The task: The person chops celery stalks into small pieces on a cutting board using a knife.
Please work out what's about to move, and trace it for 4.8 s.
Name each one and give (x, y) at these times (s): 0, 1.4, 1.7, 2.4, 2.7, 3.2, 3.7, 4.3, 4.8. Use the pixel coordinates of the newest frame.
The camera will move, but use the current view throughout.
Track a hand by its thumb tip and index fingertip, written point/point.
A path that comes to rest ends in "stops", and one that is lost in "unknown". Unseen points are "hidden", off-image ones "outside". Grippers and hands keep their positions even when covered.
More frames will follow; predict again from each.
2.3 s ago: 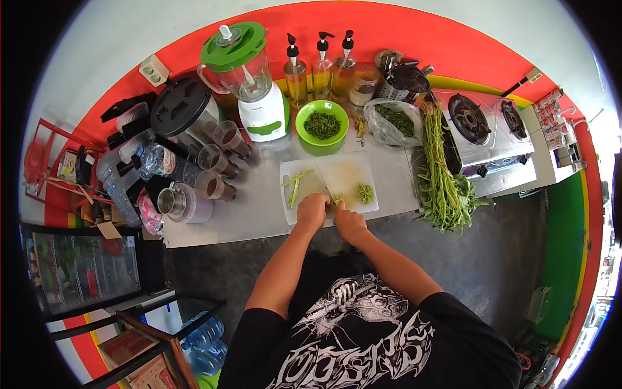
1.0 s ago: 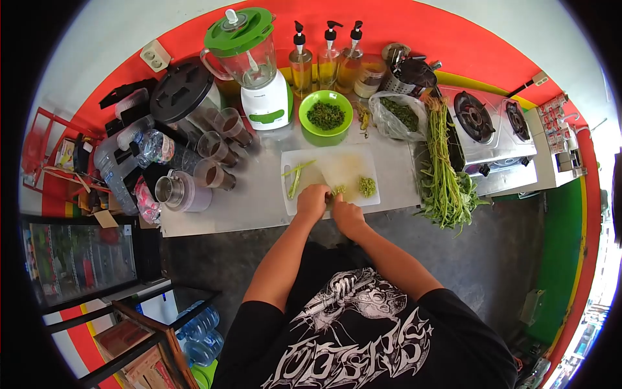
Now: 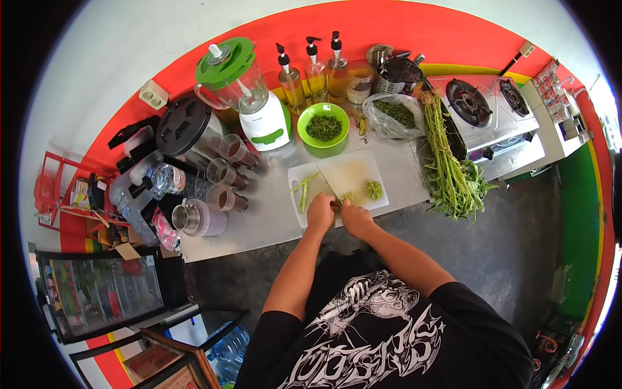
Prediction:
kitchen knife: (334, 193) (350, 194) (349, 194) (347, 194) (347, 191) (345, 189) stops
small bunch of celery stalks: (336, 202) (351, 202) (350, 202) stops
left hand: (334, 208)/(334, 206) (346, 204)/(349, 201) (346, 205)/(349, 202) (345, 205)/(346, 202) stops
right hand: (348, 219)/(350, 209) (362, 219)/(364, 211) (360, 217)/(362, 208) (360, 218)/(362, 208) (361, 220)/(362, 210) (357, 216)/(359, 205) (358, 219)/(361, 209) (358, 221)/(359, 213) (354, 215)/(355, 208)

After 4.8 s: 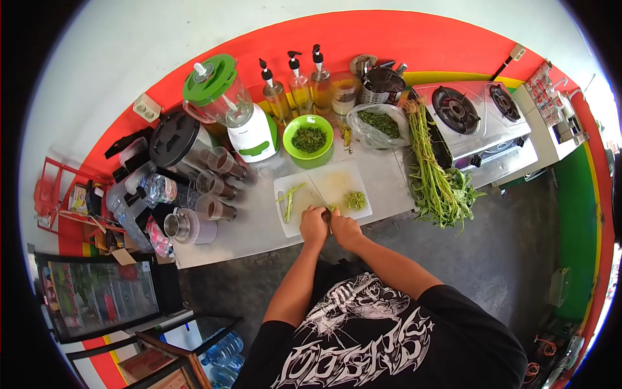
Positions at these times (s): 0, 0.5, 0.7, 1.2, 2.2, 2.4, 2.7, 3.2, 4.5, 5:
kitchen knife: (325, 202) (344, 197) (342, 202) (335, 196) (336, 200) (337, 201) (336, 195) (343, 200) (333, 206) (330, 208)
left hand: (325, 215)/(326, 212) (327, 216)/(327, 212) (328, 216)/(328, 211) (327, 219)/(333, 209) (329, 219)/(331, 212) (331, 220)/(332, 213) (331, 219)/(333, 212) (329, 218)/(329, 212) (320, 228)/(329, 216) (321, 226)/(328, 214)
right hand: (337, 225)/(339, 218) (357, 226)/(360, 218) (354, 230)/(358, 217) (348, 226)/(350, 214) (342, 234)/(348, 224) (343, 235)/(348, 225) (345, 225)/(348, 215) (346, 227)/(354, 221) (345, 231)/(347, 222) (343, 238)/(346, 224)

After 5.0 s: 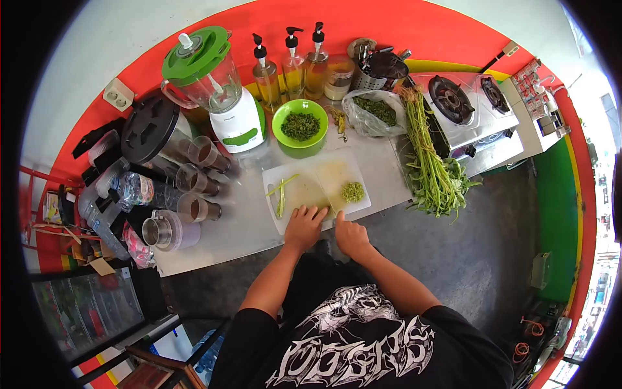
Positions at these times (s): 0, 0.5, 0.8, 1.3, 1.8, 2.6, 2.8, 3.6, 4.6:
kitchen knife: (327, 200) (325, 195) (324, 195) (325, 199) (321, 196) (318, 197) (319, 198) (339, 185) (331, 201)
left hand: (319, 221)/(327, 207) (318, 222)/(325, 208) (318, 221)/(324, 208) (318, 219)/(323, 208) (320, 212)/(324, 210) (321, 211)/(321, 210) (320, 211)/(320, 211) (327, 213)/(330, 207) (330, 208)/(332, 204)
right hand: (343, 232)/(345, 217) (342, 228)/(343, 212) (341, 230)/(342, 215) (340, 232)/(342, 217) (333, 221)/(334, 209) (335, 228)/(335, 215) (332, 224)/(332, 213) (350, 218)/(355, 211) (347, 229)/(347, 216)

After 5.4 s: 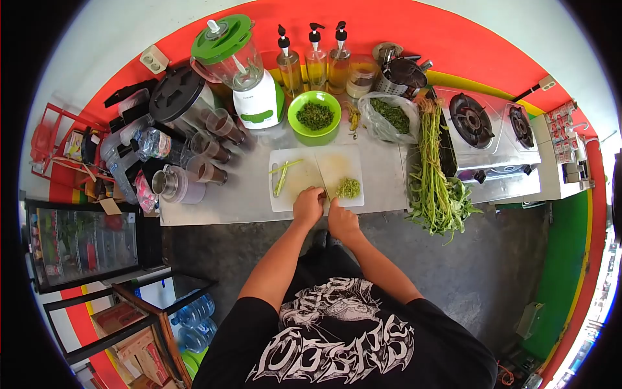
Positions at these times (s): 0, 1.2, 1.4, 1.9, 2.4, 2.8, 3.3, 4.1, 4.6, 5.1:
left hand: (322, 199)/(324, 197) (322, 203)/(324, 201) (319, 206)/(323, 203) (318, 201)/(320, 200) (317, 200)/(319, 199) (314, 200)/(316, 198) (314, 201)/(312, 200) (316, 210)/(318, 207) stops

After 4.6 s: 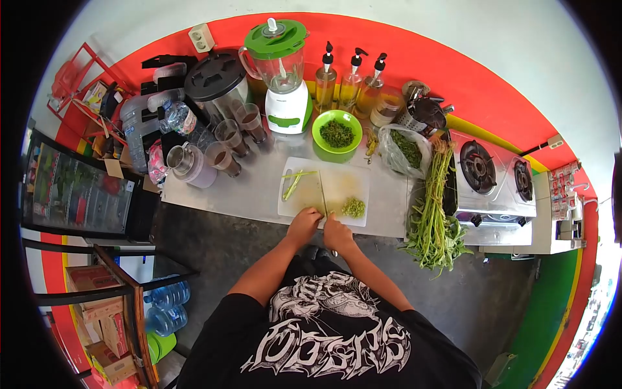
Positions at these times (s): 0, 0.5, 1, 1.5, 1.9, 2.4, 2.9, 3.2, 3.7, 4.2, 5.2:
kitchen knife: (324, 201) (323, 202) (323, 203) (322, 202) (322, 204) (320, 204) (319, 201) (321, 205) (328, 198) (337, 204) (362, 204)
left hand: (319, 221)/(322, 219) (317, 221)/(320, 218) (316, 219)/(321, 216) (321, 219)/(321, 218) (320, 218)/(319, 216) (319, 217)/(319, 215) (319, 217)/(319, 215) (320, 217)/(319, 215) (316, 217)/(315, 215) (306, 216)/(305, 214) (291, 187)/(289, 184)
right hand: (328, 231)/(334, 216) (327, 233)/(333, 221) (327, 232)/(333, 223) (328, 231)/(333, 221) (329, 232)/(333, 220) (329, 237)/(333, 223) (327, 229)/(331, 218) (329, 237)/(333, 226) (327, 226)/(335, 217) (339, 235)/(346, 227) (360, 235)/(368, 226)

